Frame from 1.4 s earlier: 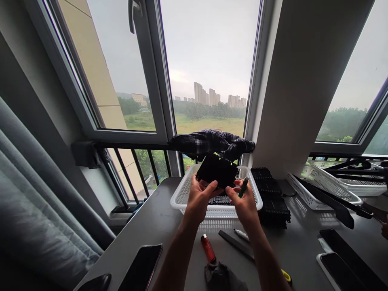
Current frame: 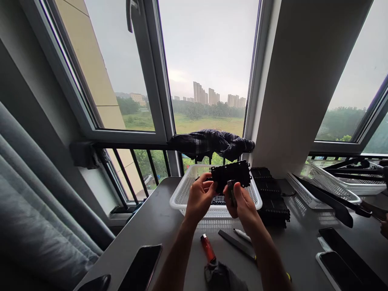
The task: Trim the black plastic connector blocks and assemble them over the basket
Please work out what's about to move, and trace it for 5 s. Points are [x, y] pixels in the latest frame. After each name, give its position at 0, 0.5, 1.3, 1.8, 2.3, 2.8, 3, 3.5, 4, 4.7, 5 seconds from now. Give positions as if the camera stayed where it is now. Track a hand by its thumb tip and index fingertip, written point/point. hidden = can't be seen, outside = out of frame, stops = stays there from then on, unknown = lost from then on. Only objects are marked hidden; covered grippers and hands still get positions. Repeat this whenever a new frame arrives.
black plastic connector block: [231, 176] [234, 177] [239, 180] [241, 182] [236, 182] [234, 182] [238, 181] [232, 178] [230, 177] [233, 185] [229, 182]
green lighter: [232, 193] [226, 197] [230, 194] [238, 191] [246, 188] [250, 187] [238, 191] [247, 187] [256, 184] [253, 185] hidden
left hand: [222, 181]/[218, 178] [226, 184]/[221, 179] [229, 186]/[226, 183] [230, 188]/[229, 184] [225, 185]/[223, 180] [224, 185]/[222, 180] [228, 187]/[226, 182] [224, 184]/[219, 180] [226, 186]/[216, 176] [226, 187]/[222, 184] [222, 187]/[218, 185]
right hand: [237, 182]/[227, 195] [228, 185]/[220, 194] [232, 190]/[230, 202] [235, 191]/[234, 201] [249, 185]/[249, 195] [254, 184]/[253, 194] [242, 188]/[240, 197] [237, 187]/[240, 197] [240, 181]/[248, 185] [242, 182]/[248, 189] unknown

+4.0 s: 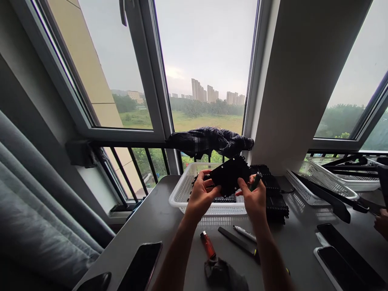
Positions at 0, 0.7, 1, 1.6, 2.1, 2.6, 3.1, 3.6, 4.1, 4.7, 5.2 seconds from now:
black plastic connector block: [229, 175] [232, 183] [228, 180] [235, 178] [234, 179] [223, 175] [225, 181] [233, 175] [228, 171] [234, 172] [237, 174]
green lighter: [255, 182] [252, 183] hidden hidden hidden [250, 182] [247, 182] [262, 180] [247, 186] [227, 194] [234, 190]
left hand: [225, 184]/[215, 174] [225, 185]/[221, 182] [221, 185]/[217, 183] [224, 190]/[222, 189] [223, 189]/[221, 188] [220, 179]/[211, 180] [221, 181]/[214, 174] [219, 178]/[219, 172] [219, 182]/[214, 172] [219, 185]/[218, 174] [220, 187]/[222, 178]

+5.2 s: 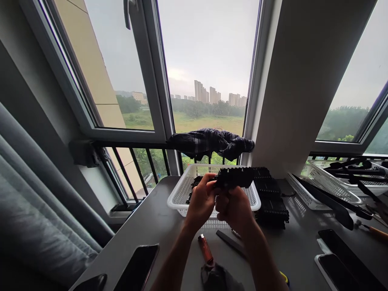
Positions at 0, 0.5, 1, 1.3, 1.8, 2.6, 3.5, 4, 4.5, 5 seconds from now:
black plastic connector block: [235, 177] [226, 174] [227, 176] [229, 176] [225, 176] [224, 190] [226, 244] [235, 262] [228, 249] [223, 237]
green lighter: [231, 194] [237, 191] [239, 191] [244, 189] [255, 187] hidden outside outside outside outside
flat file with yellow-black handle: [244, 251] [244, 251] [244, 251] [244, 251] [244, 251] [244, 251] [244, 251] [244, 251] [244, 251] [257, 256]
left hand: [218, 191]/[220, 181] [213, 185]/[211, 176] [212, 186]/[211, 176] [213, 187]/[212, 178] [216, 185]/[209, 176] [222, 202]/[211, 193] [214, 249]/[212, 254] [219, 260]/[222, 260] [220, 248]/[216, 225] [214, 240]/[206, 227]
right hand: [229, 190]/[229, 201] [240, 182]/[239, 194] [242, 184]/[240, 195] [241, 185]/[242, 195] [240, 182]/[248, 189] [261, 197]/[255, 202] [247, 276]/[245, 268] [257, 268]/[254, 261] [253, 267]/[250, 264] [265, 269]/[260, 258]

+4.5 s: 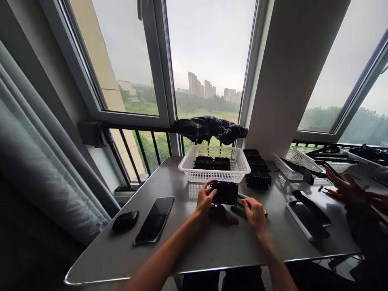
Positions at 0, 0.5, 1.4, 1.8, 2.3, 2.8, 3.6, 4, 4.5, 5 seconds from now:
black plastic connector block: [224, 192] [220, 185] [219, 185] [217, 186] stops
flat file with yellow-black handle: [247, 205] [244, 204] [245, 170] [231, 183] [228, 188] [227, 189] [231, 186] [236, 184] stops
left hand: [219, 190]/[216, 180] [215, 185]/[208, 180] [213, 185]/[206, 180] [211, 185]/[205, 179] [215, 187]/[210, 180] [215, 188]/[211, 181] [214, 188]/[210, 182] [212, 187]/[208, 181] stops
right hand: [241, 200]/[239, 202] [249, 208]/[247, 203] [252, 181]/[249, 189] [234, 187]/[238, 194] [230, 190]/[235, 196] [230, 190]/[236, 195] [232, 189]/[239, 195] [237, 187]/[242, 194] stops

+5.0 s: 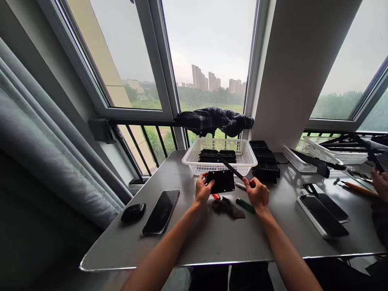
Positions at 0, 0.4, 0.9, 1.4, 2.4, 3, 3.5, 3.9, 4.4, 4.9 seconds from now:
black plastic connector block: [220, 181] [220, 182] [221, 182] [222, 183] [221, 183] [228, 188] [228, 187] [226, 187] [228, 186] [223, 187]
flat file with yellow-black handle: [241, 177] [236, 179] [234, 180] [234, 182] [237, 179] [246, 169] [246, 169] [244, 170] [251, 171] [248, 170]
left hand: [215, 180]/[210, 173] [215, 180]/[210, 173] [216, 180]/[212, 174] [217, 181]/[213, 174] [218, 181]/[213, 174] [223, 185]/[219, 177] [223, 184]/[218, 176] [221, 179]/[218, 179] [227, 186]/[222, 179] [225, 183]/[221, 177]
right hand: [243, 180]/[248, 187] [240, 181]/[245, 189] [238, 182]/[243, 189] [237, 183]/[243, 190] [241, 180]/[246, 189] [235, 183]/[244, 182] [239, 180]/[241, 185] [235, 184]/[239, 188] [240, 180]/[242, 184] [247, 177]/[242, 184]

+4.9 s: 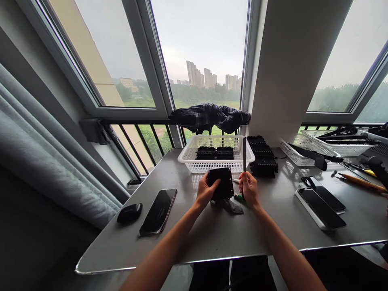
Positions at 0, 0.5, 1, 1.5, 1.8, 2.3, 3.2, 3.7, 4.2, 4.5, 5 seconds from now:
black plastic connector block: [220, 184] [216, 179] [215, 181] [214, 181] [214, 181] [216, 179] [213, 180] [215, 180] [215, 180] [220, 181] [226, 186]
flat file with yellow-black handle: [245, 166] [221, 181] [227, 177] [228, 177] [227, 176] [218, 185] [221, 182] [226, 180] [236, 177] [240, 172] [243, 170]
left hand: [222, 179]/[218, 174] [217, 178]/[212, 176] [215, 178]/[210, 177] [215, 179]/[210, 176] [215, 178]/[210, 177] [215, 180]/[210, 178] [214, 178]/[208, 178] [214, 178]/[208, 178] [212, 176]/[204, 172] [216, 177]/[210, 173] [224, 184]/[221, 176]
right hand: [244, 173]/[239, 180] [223, 189]/[227, 198] [229, 183]/[229, 188] [230, 183]/[229, 187] [229, 184]/[229, 190] [220, 191]/[225, 201] [224, 189]/[228, 199] [226, 187]/[229, 196] [228, 183]/[230, 183] [232, 179]/[234, 183] [238, 176]/[238, 180]

